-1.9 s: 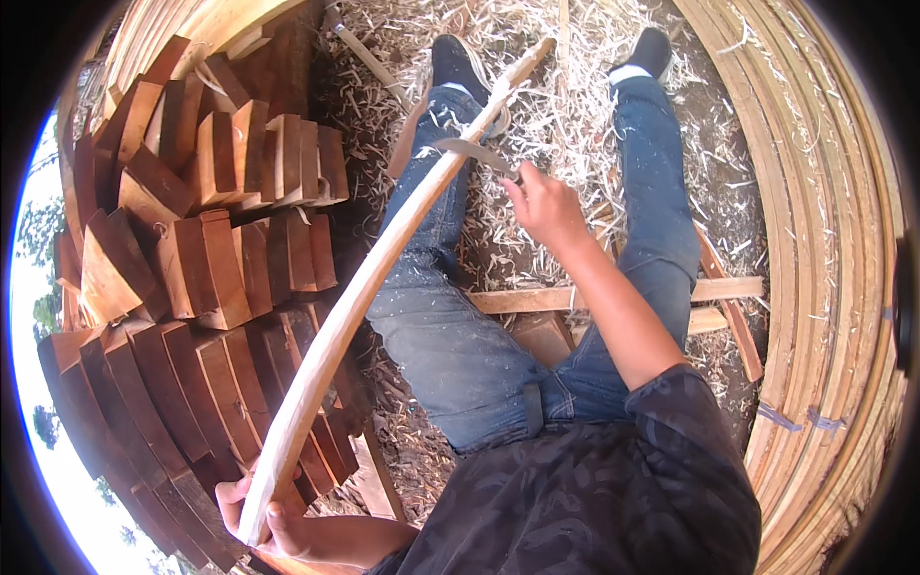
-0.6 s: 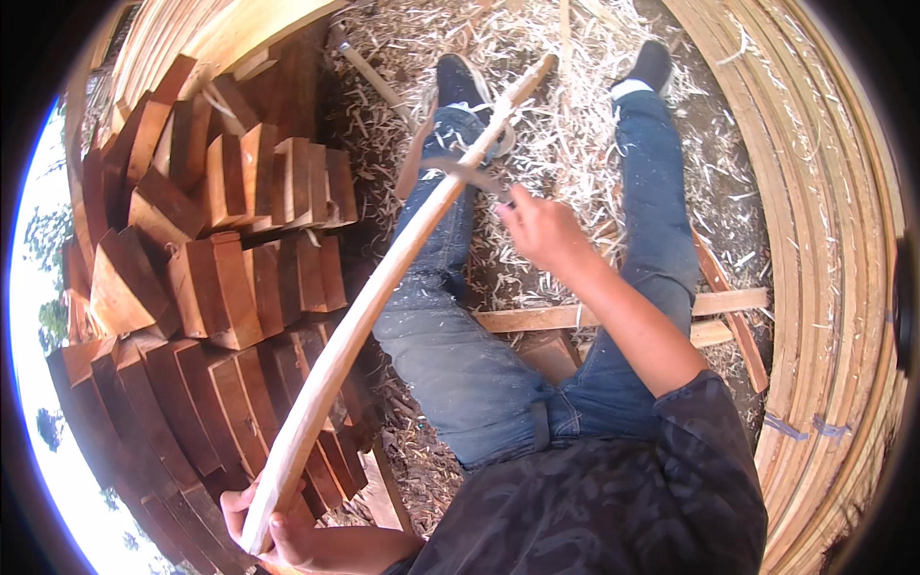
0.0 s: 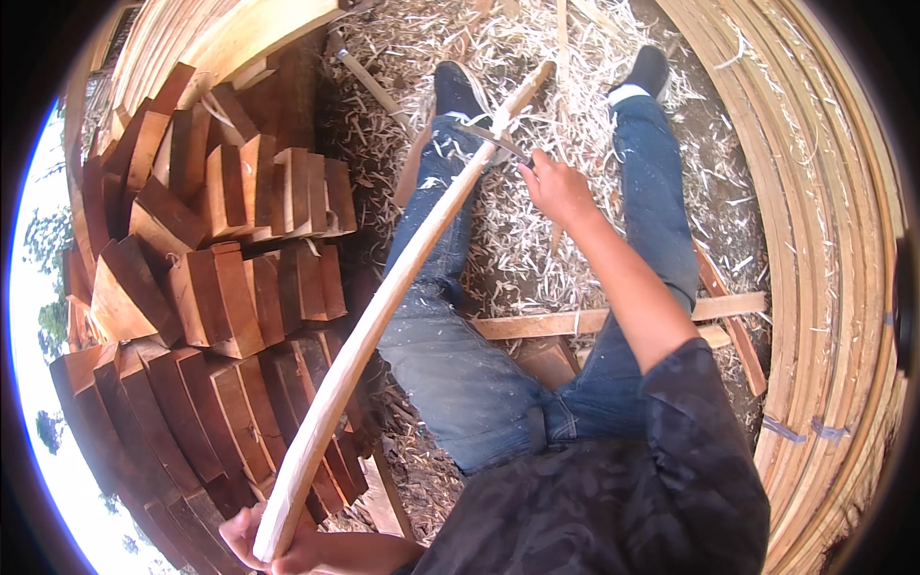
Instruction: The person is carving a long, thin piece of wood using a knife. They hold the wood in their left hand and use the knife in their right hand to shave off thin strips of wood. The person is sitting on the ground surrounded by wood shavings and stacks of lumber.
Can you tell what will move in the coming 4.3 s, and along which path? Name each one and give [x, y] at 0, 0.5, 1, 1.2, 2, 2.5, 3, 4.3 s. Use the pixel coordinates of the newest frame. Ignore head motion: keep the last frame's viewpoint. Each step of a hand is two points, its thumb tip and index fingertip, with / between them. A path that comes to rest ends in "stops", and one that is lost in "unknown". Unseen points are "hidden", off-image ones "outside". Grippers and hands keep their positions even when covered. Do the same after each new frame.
long pale wooden stick: [402, 273] [400, 289] [401, 281] [396, 280] [387, 291] [388, 328] [394, 351] [356, 353]
curved-blade carving knife: [507, 145] [511, 147] [523, 153] [515, 173] [449, 229] [462, 234] [560, 159] [497, 210]
left hand: [264, 562]/[241, 509] [317, 513]/[270, 503] [290, 502]/[234, 508] [289, 498]/[233, 501] [299, 495]/[237, 496] [327, 514]/[283, 514] [356, 529]/[293, 530] [347, 511]/[295, 494]
right hand: [518, 167]/[536, 168] [523, 174]/[540, 175] [528, 181]/[543, 190] [523, 198]/[536, 207] [467, 247]/[485, 247] [495, 229]/[525, 244] [553, 172]/[584, 186] [512, 228]/[545, 235]

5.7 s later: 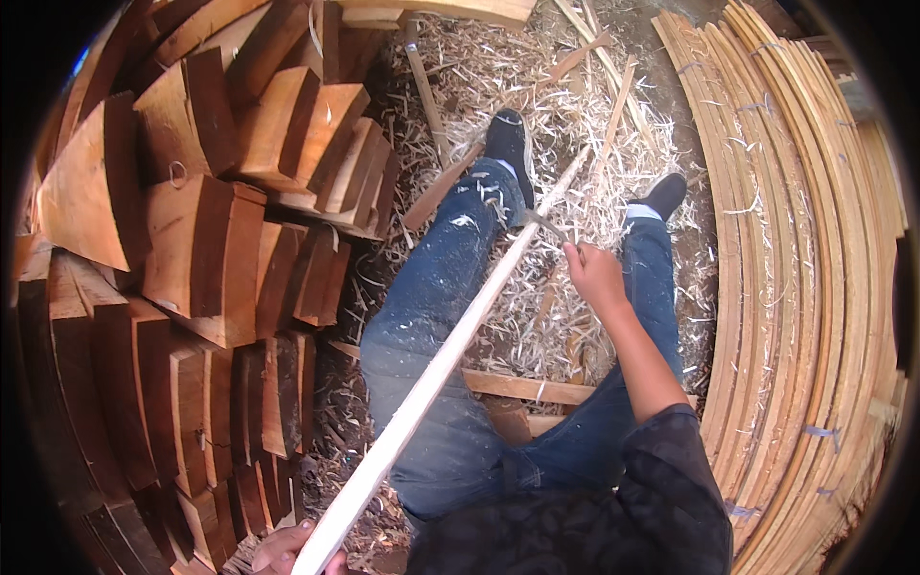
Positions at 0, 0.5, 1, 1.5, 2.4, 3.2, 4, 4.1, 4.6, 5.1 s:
long pale wooden stick: [453, 349] [434, 317] [440, 317] [444, 329] [458, 332] [438, 373] [455, 529] [457, 521] [452, 482] [457, 440]
curved-blade carving knife: [552, 230] [518, 240] [543, 225] [527, 234] [567, 215] [547, 297] [571, 356] [551, 372] [516, 342] [512, 300]
left hand: [321, 542]/[285, 537] [290, 508]/[238, 509] [283, 510]/[246, 520] [295, 521]/[256, 530] [311, 527]/[266, 526] [331, 528]/[281, 538] outside outside outside [402, 574]/outside
right hand: [564, 247]/[575, 269] [536, 259]/[549, 273] [552, 245]/[564, 262] [544, 252]/[556, 262] [575, 231]/[584, 242] [536, 306]/[542, 315] [556, 368]/[563, 383] [541, 378]/[552, 388] [536, 364]/[541, 357] [543, 321]/[553, 313]

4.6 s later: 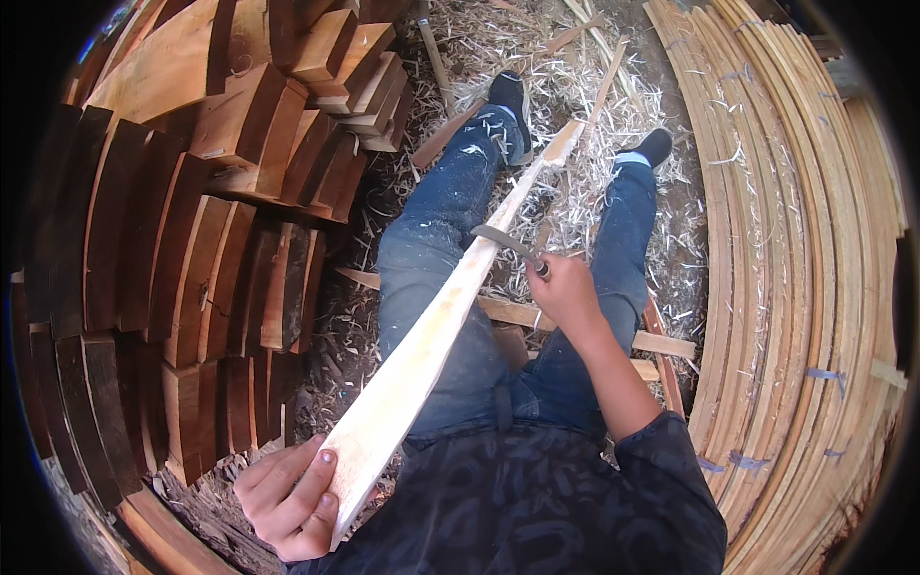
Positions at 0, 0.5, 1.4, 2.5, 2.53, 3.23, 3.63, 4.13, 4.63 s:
long pale wooden stick: [448, 308] [455, 267] [455, 217] [456, 208] [457, 210] [454, 209] [450, 202] [453, 198] [460, 192]
curved-blade carving knife: [515, 246] [511, 213] [521, 174] [508, 172] [520, 159] [522, 165] [521, 167] [546, 152] [558, 149]
left hand: [377, 495]/[326, 498] [385, 440]/[333, 441] [341, 418]/[285, 399] [307, 399]/[265, 376] [308, 404]/[267, 382] [300, 400]/[273, 392] [296, 384]/[258, 372] [309, 379]/[263, 355] [302, 364]/[236, 347]
right hand: [533, 266]/[539, 264] [540, 232]/[549, 229] [547, 196]/[555, 203] [544, 191]/[547, 190] [546, 190]/[550, 192] [555, 191]/[559, 193] [546, 192]/[551, 195] [557, 175]/[561, 180] [570, 169]/[576, 174]

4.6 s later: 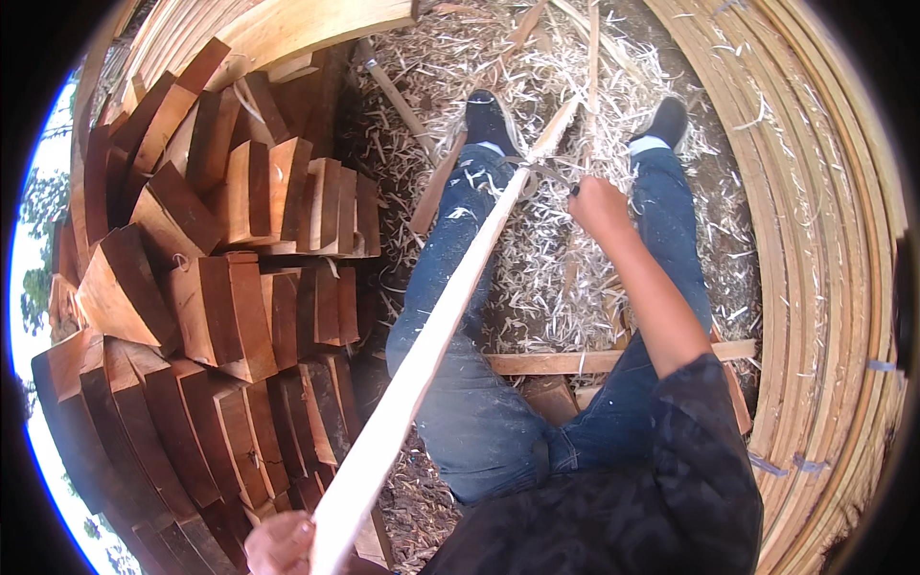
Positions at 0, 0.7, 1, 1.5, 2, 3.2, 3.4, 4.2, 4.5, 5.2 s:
long pale wooden stick: [436, 331] [436, 321] [438, 316] [435, 320] [409, 363] [401, 457] [407, 457] [446, 450] [454, 437] [451, 423]
curved-blade carving knife: [553, 175] [548, 174] [525, 181] [551, 164] [540, 197] [514, 394] [498, 405] [488, 412] [502, 386] [484, 392]
left hand: [338, 545]/[289, 552] [343, 549]/[295, 553] [338, 547]/[288, 552] [343, 549]/[291, 554] [346, 543]/[298, 546] [406, 503]/[379, 508] [409, 504]/[379, 507] [437, 519]/[408, 523] [433, 519]/[403, 525] [420, 516]/[394, 523]
right hand: [573, 196]/[582, 198] [555, 201]/[572, 207] [539, 215]/[557, 226] [563, 201]/[576, 205] [549, 242]/[556, 241] [519, 413]/[521, 417] [506, 431]/[517, 442] [506, 431]/[534, 432] [519, 409]/[544, 411] [493, 411]/[526, 415]

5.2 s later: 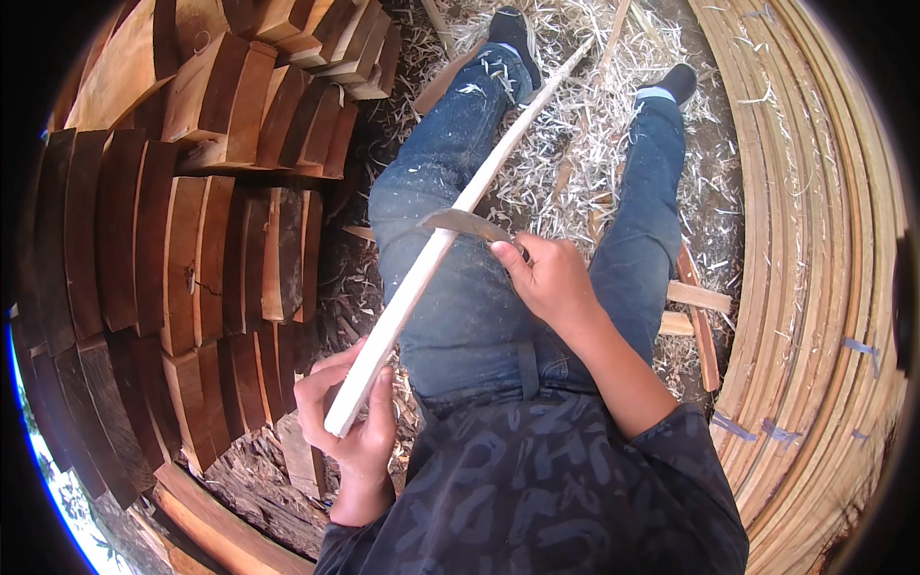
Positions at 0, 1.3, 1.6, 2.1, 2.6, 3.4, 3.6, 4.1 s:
long pale wooden stick: [448, 230] [457, 230] [468, 241] [457, 261] [386, 257] [490, 295] [522, 309] [508, 299]
curved-blade carving knife: [482, 227] [503, 218] [532, 194] [537, 264] [559, 306] [519, 311] [574, 244] [529, 308]
left hand: [380, 363]/[345, 365] [390, 365]/[349, 371] [405, 376]/[365, 383] [421, 371]/[378, 370] [304, 352]/[285, 316] [465, 412]/[422, 384] [505, 435]/[460, 403] [481, 437]/[435, 408]
right hand: [491, 244]/[520, 270] [519, 244]/[542, 276] [549, 218]/[563, 252] [529, 298]/[548, 301] [546, 327]/[559, 349] [535, 329]/[564, 343] [589, 277]/[603, 301] [542, 331]/[566, 342]

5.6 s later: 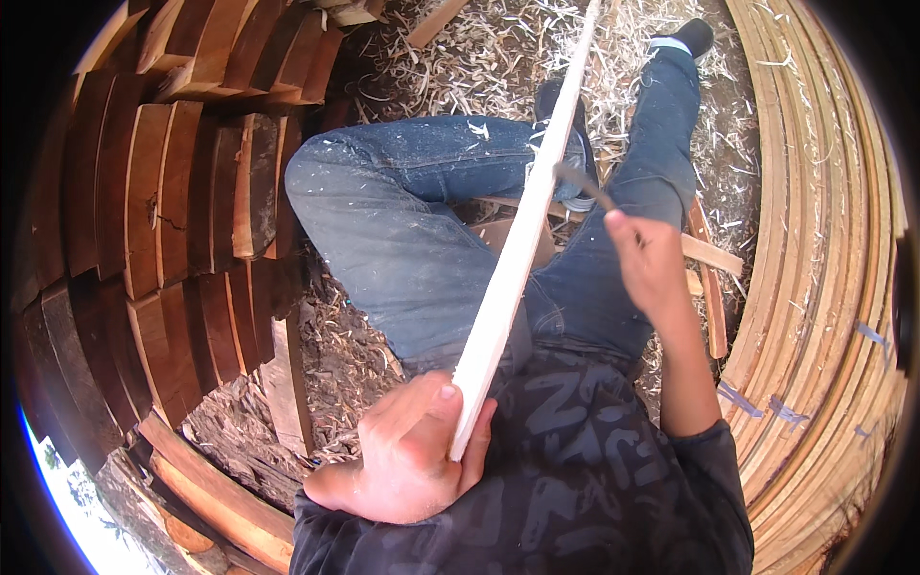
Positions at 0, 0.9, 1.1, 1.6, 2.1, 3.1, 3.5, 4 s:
long pale wooden stick: [530, 216] [508, 191] [506, 185] [493, 178] [500, 173] [460, 157] [468, 145] [478, 131]
curved-blade carving knife: [589, 187] [571, 119] [569, 114] [546, 121] [529, 151] [485, 146] [517, 117] [519, 117]
left hand: [484, 398]/[460, 391] [441, 408]/[394, 377] [442, 398]/[390, 366] [422, 391]/[374, 358] [428, 384]/[393, 354] [374, 366]/[319, 338] [370, 359]/[326, 339] [382, 360]/[316, 333]
right hand: [606, 214]/[619, 249] [589, 137]/[616, 190] [587, 132]/[618, 186] [564, 142]/[608, 190] [549, 169]/[602, 208] [506, 162]/[550, 200] [530, 138]/[556, 187] [533, 138]/[556, 189]

